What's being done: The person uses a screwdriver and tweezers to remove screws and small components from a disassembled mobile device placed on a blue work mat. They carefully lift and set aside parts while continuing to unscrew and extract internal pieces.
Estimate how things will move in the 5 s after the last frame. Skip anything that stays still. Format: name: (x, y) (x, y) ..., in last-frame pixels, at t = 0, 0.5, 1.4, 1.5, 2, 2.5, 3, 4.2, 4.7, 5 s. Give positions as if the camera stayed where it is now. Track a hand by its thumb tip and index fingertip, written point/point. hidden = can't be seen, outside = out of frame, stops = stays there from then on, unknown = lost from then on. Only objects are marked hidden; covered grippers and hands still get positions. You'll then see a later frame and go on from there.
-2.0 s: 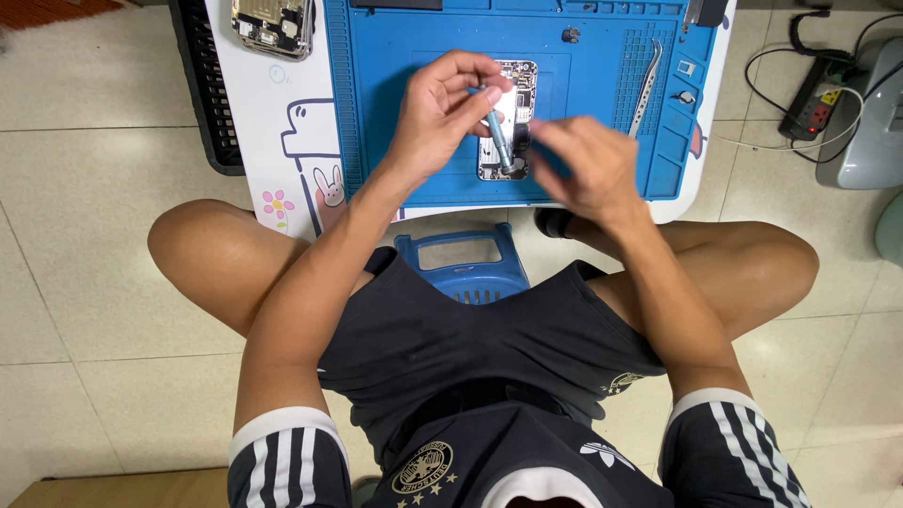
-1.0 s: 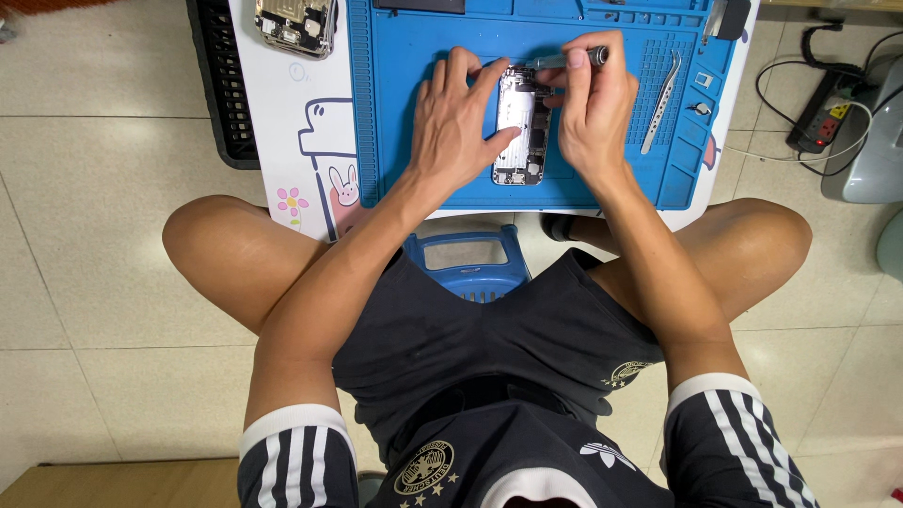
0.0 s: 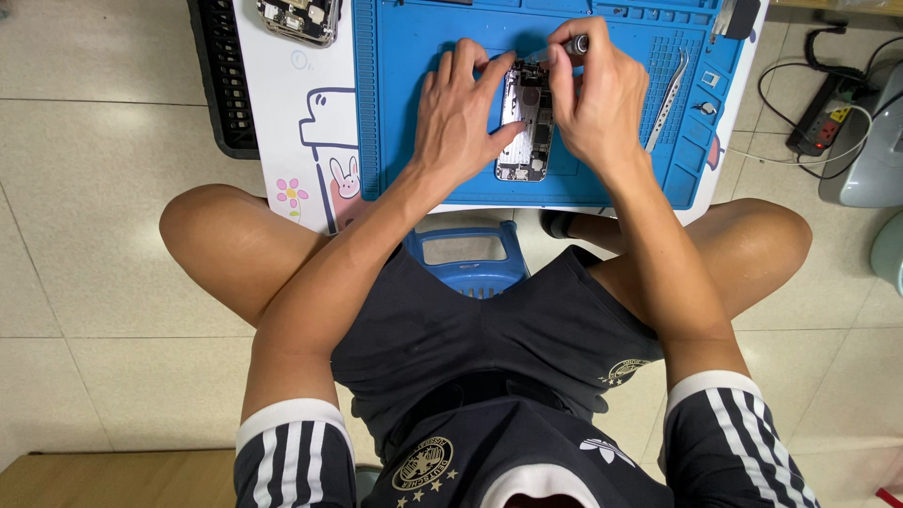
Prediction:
blue precision screwdriver: (559, 52) (547, 58) (547, 51) (541, 55) hidden hidden hidden hidden (532, 70) (534, 68)
right hand: (558, 46)/(560, 43) (552, 49)/(572, 57) (536, 55)/(551, 21) (536, 43)/(562, 25) (536, 46)/(548, 32) (534, 56)/(533, 39) (546, 63)/(527, 35) (538, 52)/(540, 41) (540, 77)/(533, 38) (543, 65)/(540, 45)

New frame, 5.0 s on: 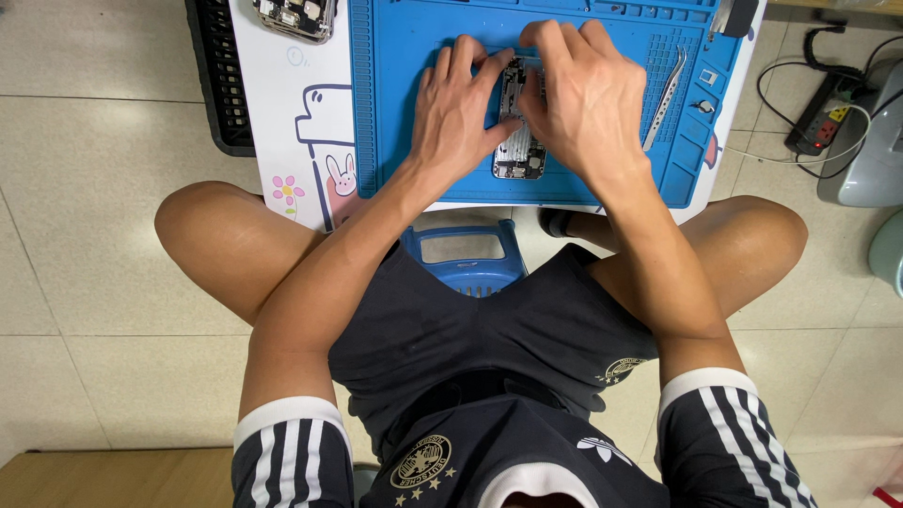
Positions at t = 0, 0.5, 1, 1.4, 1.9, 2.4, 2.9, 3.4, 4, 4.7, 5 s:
blue precision screwdriver: (533, 66) (536, 63) (538, 61) (595, 77) (531, 99) (523, 111) (527, 127) (527, 133) (524, 133) (530, 145) (533, 153)
curved metal tweezers: (665, 97) (665, 97) (665, 97) (665, 97) (665, 97) (665, 97) (672, 101) (722, 67) (697, 106) (681, 98) (632, 121)
left hand: (517, 122)/(507, 56) (515, 120)/(507, 56) (517, 124)/(506, 58) (520, 109)/(505, 51) (525, 87)/(532, 69) (520, 86)/(526, 69) (523, 87)/(531, 70) (529, 91)/(538, 76) (527, 94)/(536, 81) (534, 103)/(543, 90) (540, 113)/(551, 102)
right hand: (542, 63)/(539, 43) (530, 62)/(546, 36) (536, 61)/(551, 59) (587, 69)/(583, 58) (530, 111)/(541, 103) (522, 119)/(535, 112) (662, 95)/(684, 116) (700, 89)/(714, 85) (670, 106)/(671, 84) (638, 76)/(642, 73) (587, 104)/(594, 98)

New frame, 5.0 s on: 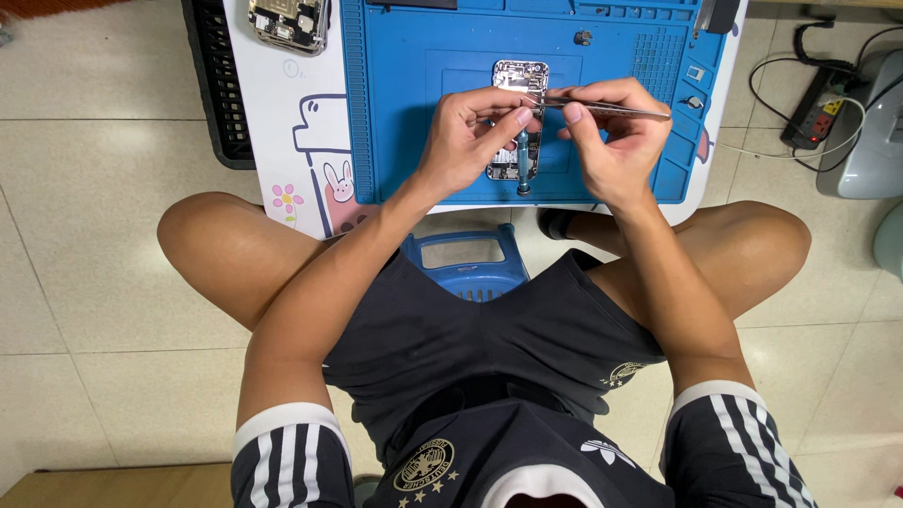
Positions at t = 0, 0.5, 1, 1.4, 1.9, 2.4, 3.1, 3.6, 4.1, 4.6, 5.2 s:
blue precision screwdriver: (523, 152) (517, 151) (516, 152) (516, 152) (480, 151) hidden hidden hidden hidden hidden hidden
curved metal tweezers: (604, 107) (587, 114) (583, 115) (590, 110) (575, 72) (491, 56) (479, 52) stops
left hand: (528, 113)/(538, 103) (524, 112)/(533, 100) (526, 113)/(535, 101) (527, 112)/(535, 102) (508, 135)/(514, 137) (487, 129)/(477, 147) stops
right hand: (573, 102)/(580, 96) (561, 106)/(565, 97) (556, 110)/(558, 105) (561, 104)/(563, 99) (561, 67)/(562, 60) (500, 50)/(501, 45) (487, 51)/(486, 46) stops

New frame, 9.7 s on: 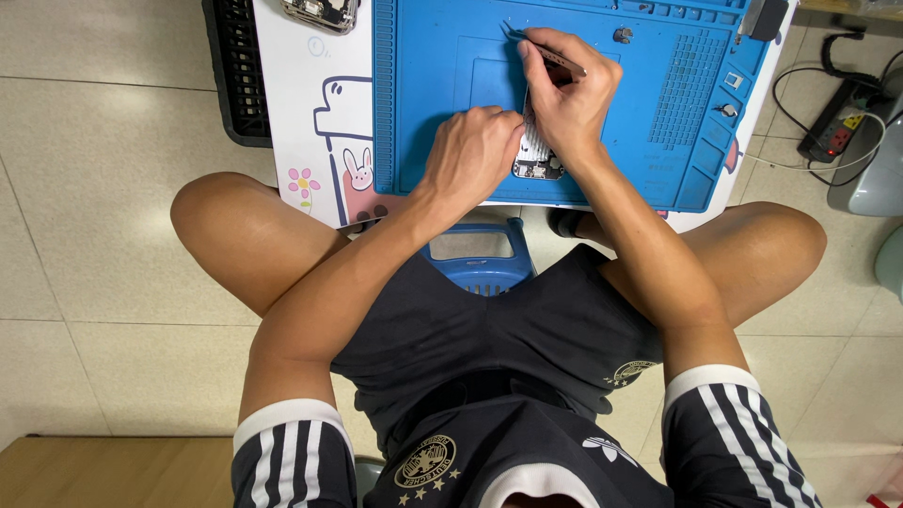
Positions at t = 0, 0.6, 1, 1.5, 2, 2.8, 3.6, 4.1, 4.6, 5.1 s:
curved metal tweezers: (547, 51) (546, 54) (547, 52) (545, 51) (548, 51) (547, 53) (546, 52) (544, 52) (545, 52) (616, 45)
right hand: (525, 44)/(527, 37) (524, 46)/(526, 39) (525, 43)/(526, 39) (523, 44)/(525, 40) (526, 42)/(527, 38) (526, 43)/(525, 40) (526, 42)/(525, 40) (525, 44)/(524, 40) (525, 42)/(524, 38) (589, 31)/(596, 19)

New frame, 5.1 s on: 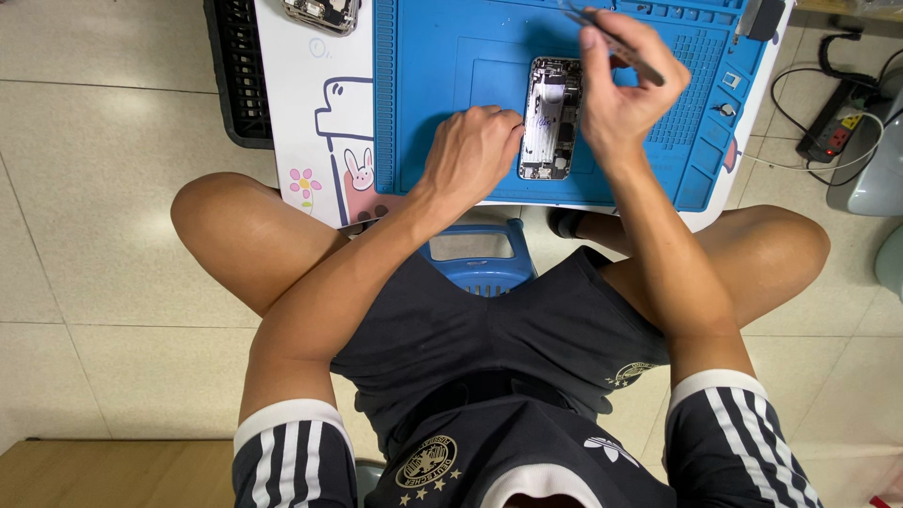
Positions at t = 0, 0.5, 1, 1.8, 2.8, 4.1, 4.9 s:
blue precision screwdriver: hidden (509, 132) (529, 132) (565, 132) (613, 50) (598, 56) (594, 58)
curved metal tweezers: (614, 44) (730, 94) (694, 88) (698, 97) stops
left hand: (515, 125)/(502, 146) (540, 116)/(541, 104) (535, 99)/(538, 92) (534, 88)/(540, 95) (537, 150)/(539, 102) (538, 151)/(540, 101) (539, 181)/(531, 129)
right hand: (587, 31)/(594, 19) (715, 81)/(718, 57) (678, 110)/(676, 84) (558, 151)/(565, 138) (615, 45)/(620, 38) (594, 54)/(596, 49) (585, 54)/(603, 34)

